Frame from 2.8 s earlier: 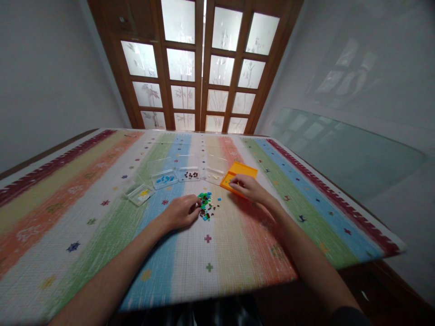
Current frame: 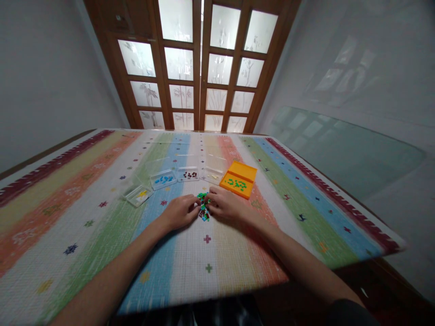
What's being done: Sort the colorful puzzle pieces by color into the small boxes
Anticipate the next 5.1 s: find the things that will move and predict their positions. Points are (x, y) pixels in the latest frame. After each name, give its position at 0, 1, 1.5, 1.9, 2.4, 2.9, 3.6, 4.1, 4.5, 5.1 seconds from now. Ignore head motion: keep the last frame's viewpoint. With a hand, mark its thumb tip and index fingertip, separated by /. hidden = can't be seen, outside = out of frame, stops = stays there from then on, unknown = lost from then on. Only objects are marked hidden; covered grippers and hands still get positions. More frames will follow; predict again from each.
small green puzzle piece: hidden hidden (206, 201) (209, 200) (240, 176) (238, 187) hidden hidden hidden hidden
small green puzzle piece: hidden hidden hidden hidden hidden hidden (207, 202) (228, 178) (231, 180) hidden
right hand: (208, 205)/(206, 206) (205, 204)/(205, 205) (207, 203)/(207, 206) (209, 203)/(210, 201) (240, 177)/(239, 177) (242, 188)/(237, 188) (210, 207)/(206, 206) (228, 181)/(226, 179) (234, 178)/(232, 176) (203, 196)/(201, 196)

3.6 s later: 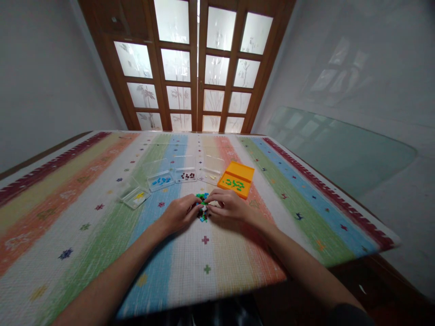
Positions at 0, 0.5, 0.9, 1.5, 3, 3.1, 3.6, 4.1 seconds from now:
small green puzzle piece: (205, 203) (226, 178) (229, 181) hidden hidden hidden hidden hidden
small green puzzle piece: hidden hidden hidden (198, 196) (226, 178) (228, 176) hidden hidden
left hand: (201, 206)/(201, 209) (200, 205)/(201, 205) (195, 203)/(197, 202) (194, 203)/(197, 204) (194, 202)/(196, 203) (194, 202)/(196, 203) (195, 201)/(201, 196) (196, 202)/(199, 202)
right hand: (208, 207)/(204, 206) (226, 181)/(224, 180) (232, 178)/(230, 176) (201, 197)/(199, 197) (228, 180)/(224, 177) (230, 178)/(225, 176) (207, 196)/(202, 196) (209, 194)/(207, 195)

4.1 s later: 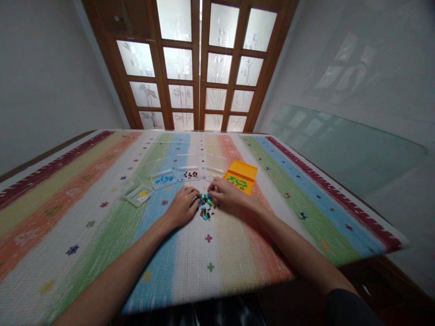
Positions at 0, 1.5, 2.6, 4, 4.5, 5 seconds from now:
right hand: (212, 193)/(209, 194) (215, 200)/(209, 199) (206, 200)/(204, 198) (217, 187)/(212, 188) (218, 197)/(211, 201) (215, 192)/(213, 195)

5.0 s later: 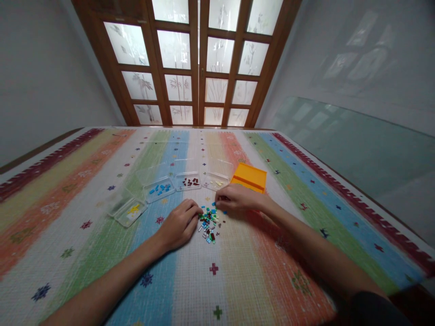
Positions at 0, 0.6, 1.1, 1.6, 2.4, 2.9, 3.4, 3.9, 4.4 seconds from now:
small pale yellow puzzle piece: (216, 202) (223, 179) hidden hidden hidden hidden hidden hidden hidden
small pale yellow puzzle piece: hidden hidden hidden hidden (217, 214) (224, 191) (222, 183) hidden hidden
left hand: (197, 215)/(203, 218) (198, 215)/(203, 217) (201, 220)/(208, 216) (201, 220)/(205, 216) (201, 219)/(205, 216) (201, 219)/(204, 215) (203, 217)/(205, 215) (201, 213)/(202, 215) (198, 204)/(197, 210)
right hand: (219, 204)/(217, 206) (227, 182)/(223, 182) (220, 221)/(218, 220) (221, 217)/(219, 218) (222, 215)/(221, 216) (225, 191)/(225, 192) (227, 184)/(222, 185) (208, 209)/(205, 210) (200, 210)/(200, 210)

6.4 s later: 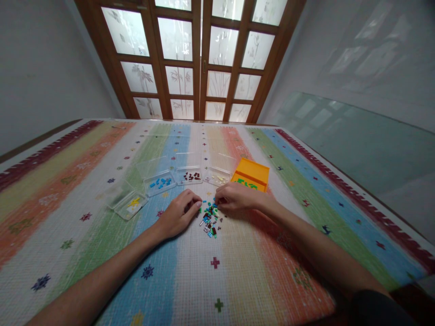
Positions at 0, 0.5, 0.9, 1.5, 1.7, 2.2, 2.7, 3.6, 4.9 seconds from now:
small pale yellow puzzle piece: hidden (216, 203) (219, 193) (223, 177) hidden hidden hidden hidden hidden
right hand: (221, 206)/(218, 209) (221, 206)/(219, 210) (223, 195)/(221, 197) (229, 180)/(223, 180) (224, 206)/(221, 207) (224, 210)/(220, 212) (222, 207)/(218, 210) (221, 202)/(221, 203) (220, 215)/(216, 213)

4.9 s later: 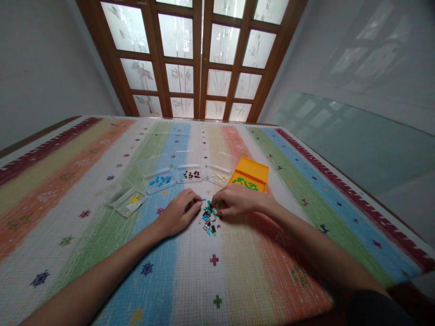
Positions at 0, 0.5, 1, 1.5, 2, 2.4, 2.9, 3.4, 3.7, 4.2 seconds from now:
right hand: (220, 213)/(216, 211) (220, 214)/(219, 213) (221, 213)/(219, 214) (222, 211)/(221, 213) (224, 211)/(222, 214) (221, 211)/(222, 212) (220, 205)/(220, 207) stops

